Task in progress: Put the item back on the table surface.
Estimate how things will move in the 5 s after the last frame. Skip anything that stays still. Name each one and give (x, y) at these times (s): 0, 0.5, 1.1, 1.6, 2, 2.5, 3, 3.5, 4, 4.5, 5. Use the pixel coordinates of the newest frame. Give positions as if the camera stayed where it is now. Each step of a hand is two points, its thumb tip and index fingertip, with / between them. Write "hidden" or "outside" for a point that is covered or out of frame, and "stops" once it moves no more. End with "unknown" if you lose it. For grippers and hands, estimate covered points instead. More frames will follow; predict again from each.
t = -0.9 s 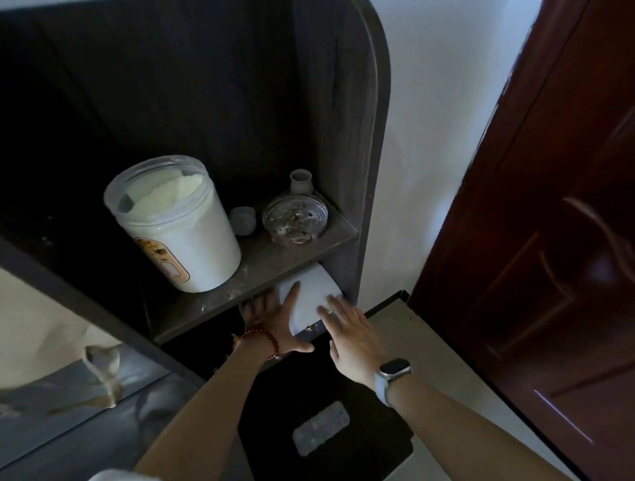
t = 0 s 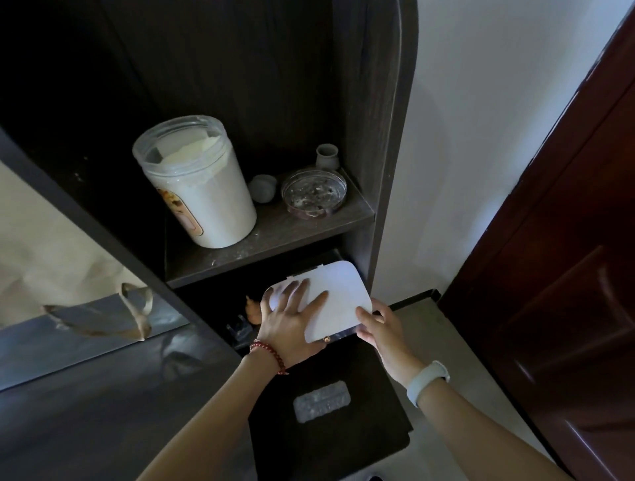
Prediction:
white-lidded plastic box: (320, 301) (346, 357) (149, 447) (17, 470) (9, 471) stops
small orange gourd ornament: (253, 311) (253, 311) (253, 311) (253, 311) (253, 311) (253, 311) (262, 309) (317, 346) (217, 404) (203, 337) (204, 333)
small dark glass bottle: (239, 329) (239, 329) (239, 329) (239, 329) (239, 329) (239, 329) (239, 329) (209, 365) (179, 402) (182, 348) (186, 348)
left hand: (325, 344)/(324, 290) (347, 403)/(320, 352) outside/(97, 452) outside outside (188, 388)/(203, 363) (244, 365)/(257, 346) (257, 328)/(262, 307) (179, 402)/(180, 384) (182, 348)/(184, 332) (187, 356)/(180, 330)
right hand: (355, 310)/(359, 300) (383, 370)/(391, 353) (189, 451)/(190, 429) outside/(66, 465) (81, 460)/(95, 424) (252, 358)/(254, 339) (259, 307)/(263, 299) (316, 340)/(316, 329) (206, 402)/(210, 390) (200, 339)/(207, 325) (204, 340)/(212, 314)

